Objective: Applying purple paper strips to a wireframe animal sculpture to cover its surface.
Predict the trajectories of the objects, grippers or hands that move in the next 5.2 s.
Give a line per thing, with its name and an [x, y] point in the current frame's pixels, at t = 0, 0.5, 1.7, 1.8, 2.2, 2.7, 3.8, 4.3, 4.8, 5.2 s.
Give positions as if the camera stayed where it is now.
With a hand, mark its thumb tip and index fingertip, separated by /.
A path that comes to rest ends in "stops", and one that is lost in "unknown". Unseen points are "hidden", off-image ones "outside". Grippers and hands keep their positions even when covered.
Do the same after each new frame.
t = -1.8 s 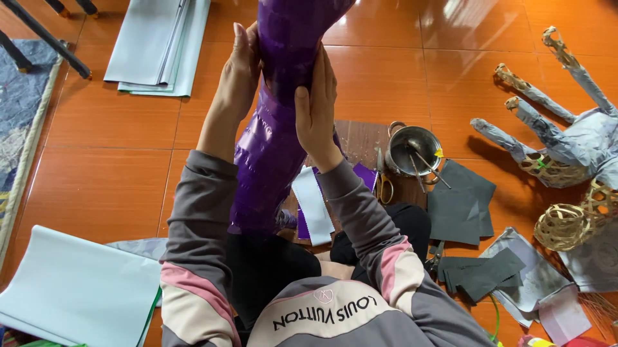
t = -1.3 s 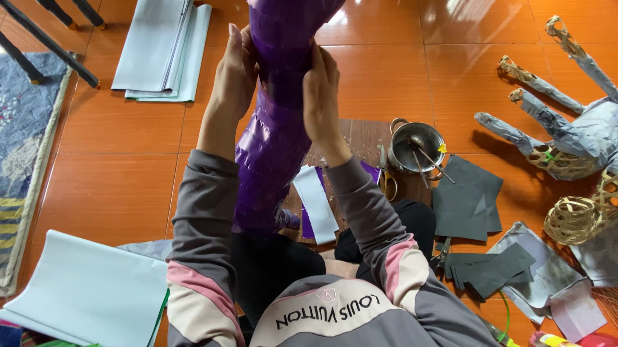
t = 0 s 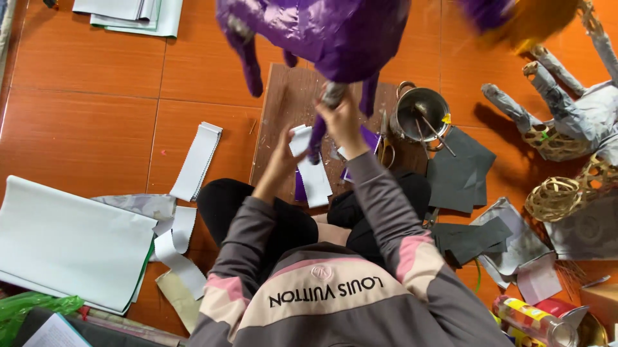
purple bamboo-frame animal sculpture: [323, 34] [350, 60] [337, 21] [332, 31] stops
wooden glue applicator stick: [422, 138] [422, 138] [422, 138] [422, 138] [420, 122] [406, 121] [318, 158] [302, 159] [312, 204] [329, 176]
purple paper strip with white back: [313, 172] [313, 172] [313, 172] [313, 172] [303, 154] stops
left hand: [310, 149]/[289, 120] [289, 143]/[280, 125] [279, 125]/[265, 101] [280, 147]/[273, 137] [306, 186]/[290, 177] [305, 186]/[287, 177] [306, 176]/[297, 172] [306, 181]/[305, 180] [299, 179]/[300, 178] [303, 183]/[306, 182]
right hand: [311, 101]/[322, 86] [331, 126]/[330, 113] [344, 116]/[354, 96] [365, 128]/[374, 112] [419, 143]/[418, 133] [404, 147]/[405, 138] [342, 180]/[337, 171] [327, 188]/[320, 174] [337, 230]/[332, 220] [351, 205]/[345, 195]

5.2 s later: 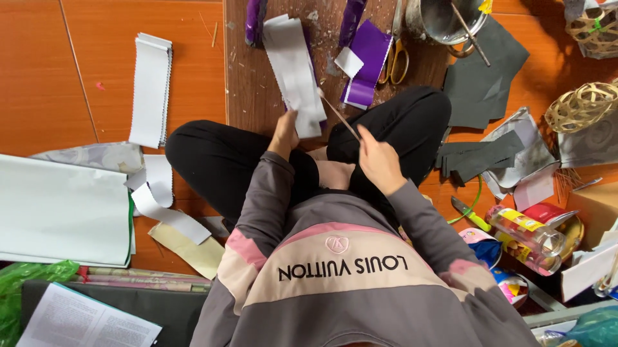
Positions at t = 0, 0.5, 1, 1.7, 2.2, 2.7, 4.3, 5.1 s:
wooden glue applicator stick: [340, 116] [303, 62] [331, 75] [339, 70] [459, 41] [498, 61] stops
purple paper strip with white back: [295, 75] [299, 74] [301, 81] [305, 78] [312, 107] [315, 102] hidden hidden
left hand: [297, 110]/[300, 106] [297, 110]/[296, 108] [297, 108]/[301, 108] [298, 107]/[302, 109] [296, 115]/[296, 113] [292, 80]/[287, 55] unknown
right hand: [363, 144]/[356, 131] [322, 91]/[312, 78] [346, 102]/[337, 84] [347, 101]/[342, 84] [450, 70]/[449, 58] [320, 103]/[316, 104] unknown

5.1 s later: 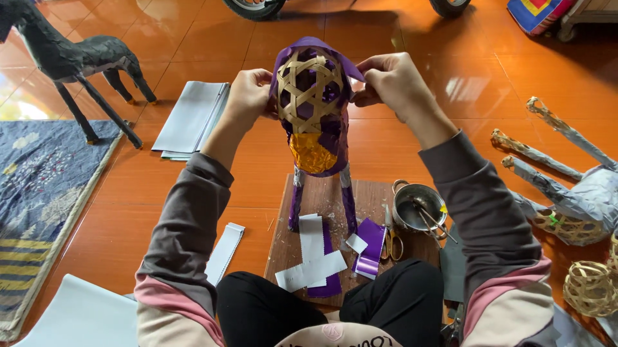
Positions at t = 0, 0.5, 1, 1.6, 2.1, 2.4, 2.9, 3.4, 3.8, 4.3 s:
purple bamboo-frame animal sculpture: [314, 120] [314, 120] [307, 122] [312, 124] [327, 133] [337, 133] [337, 168] [323, 204] stops
wooden glue applicator stick: [429, 226] [429, 226] [429, 226] [429, 226] hidden hidden hidden [433, 229] [436, 233] [404, 239]
purple paper strip with white back: [311, 45] [313, 48] [308, 45] [311, 64] hidden hidden hidden hidden hidden hidden
purple paper strip with white back: [311, 271] [311, 271] [311, 271] [311, 271] [311, 271] [311, 271] [311, 271] [325, 273] [327, 288] [320, 258]
left hand: [278, 85]/[284, 87] [286, 93]/[289, 89] [294, 100]/[289, 88] [277, 110]/[278, 83] [292, 169]/[276, 145] [312, 203]/[306, 183] [300, 222]/[295, 206] [298, 281]/[294, 274] [297, 291]/[295, 287] [308, 279]/[310, 277]
right hand: [368, 78]/[346, 76] [352, 89]/[340, 85] [345, 103]/[338, 97] [355, 127]/[350, 96] unknown

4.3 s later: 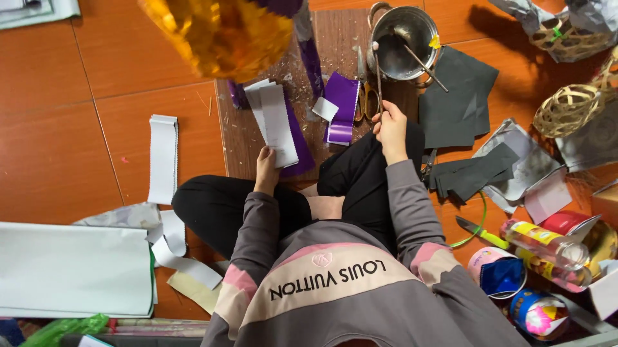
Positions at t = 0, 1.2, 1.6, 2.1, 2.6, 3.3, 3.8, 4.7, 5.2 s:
wooden glue applicator stick: [379, 82] [297, 157] [314, 179] [313, 151] [269, 113] [261, 108] [400, 77] [416, 110] [416, 110]
purple paper strip with white back: [279, 125] [277, 127] [275, 125] [273, 126] [270, 130] [271, 130] [270, 128] [271, 195] hidden
left hand: [272, 146]/[273, 143] [287, 151]/[282, 149] [282, 149]/[278, 149] [279, 148]/[274, 148] [279, 148]/[275, 149] [278, 152]/[271, 151] [263, 134]/[269, 128] [276, 142]/[254, 114] outside
right hand: [386, 112]/[380, 102] [321, 179]/[314, 167] [331, 192]/[325, 186] [332, 171]/[328, 165] [293, 132]/[284, 122] [291, 132]/[280, 120] [405, 109]/[405, 99] [306, 144]/[299, 146] outside

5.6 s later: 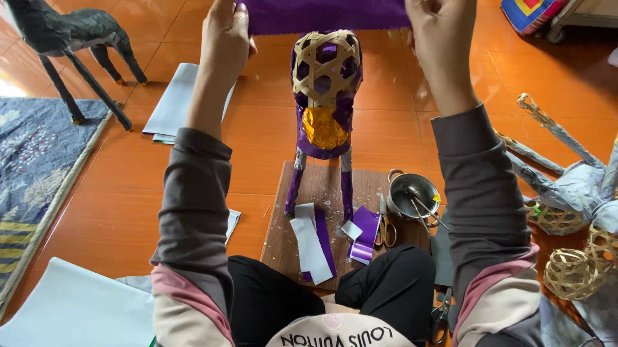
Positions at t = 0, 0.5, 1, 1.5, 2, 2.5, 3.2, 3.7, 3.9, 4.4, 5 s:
purple bamboo-frame animal sculpture: [325, 101] [325, 101] [325, 101] [325, 101] [328, 102] [322, 104] [329, 110] [324, 151] stops
wooden glue applicator stick: [421, 216] [421, 216] [421, 216] [421, 216] [421, 216] [421, 216] [421, 216] [421, 216] [421, 216] [421, 216] [405, 207]
purple paper strip with white back: [326, 15] [329, 30] [334, 31] [333, 34] [328, 39] [323, 46] hidden hidden hidden hidden hidden
purple paper strip with white back: [312, 251] [312, 251] [312, 251] [312, 251] [312, 251] [312, 251] [312, 251] [309, 239] [306, 234] [308, 227] [310, 233]
left hand: [242, 8]/outside [260, 48]/[277, 30] [270, 55]/[279, 32] [284, 66]/[291, 41] [292, 73]/[300, 51] [300, 94]/[313, 96] [281, 83]/[294, 63] [282, 229]/[282, 226] [299, 257]/[297, 253] [312, 260]/[311, 254] [308, 261]/[306, 258]
right hand: outside/[426, 9] [393, 31]/[378, 34] [393, 43]/[378, 37] [374, 57]/[367, 47] [363, 68]/[362, 50] [365, 82]/[361, 60] [378, 85]/[361, 62] [322, 260]/[322, 250] [320, 272]/[318, 269] [320, 266]/[320, 264] [419, 228]/[412, 223]

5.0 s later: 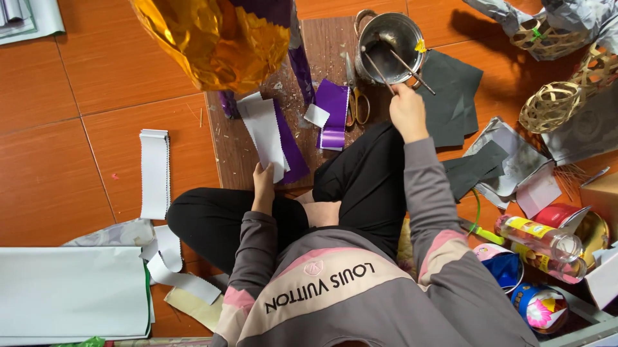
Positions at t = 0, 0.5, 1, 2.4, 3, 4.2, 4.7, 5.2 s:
wooden glue applicator stick: [380, 72] [363, 92] [269, 131] [269, 128] [284, 124] [385, 73] [396, 118] [396, 118]
purple paper strip with white back: [265, 138] [262, 140] [264, 141] [265, 139] [264, 139] [273, 131] [253, 167] outside
left hand: [273, 163]/[269, 158] [271, 160]/[267, 160] [278, 162]/[273, 157] [278, 168]/[275, 170] [278, 168]/[273, 170] [266, 131]/[273, 121] [263, 135]/[255, 116] [184, 161]/[172, 152]
right hand: [397, 98]/[388, 91] [369, 130]/[362, 118] [299, 145]/[286, 136] [296, 152]/[285, 138] [308, 149]/[294, 136] [396, 92]/[394, 87] [294, 130]/[291, 131] [369, 106]/[361, 101]

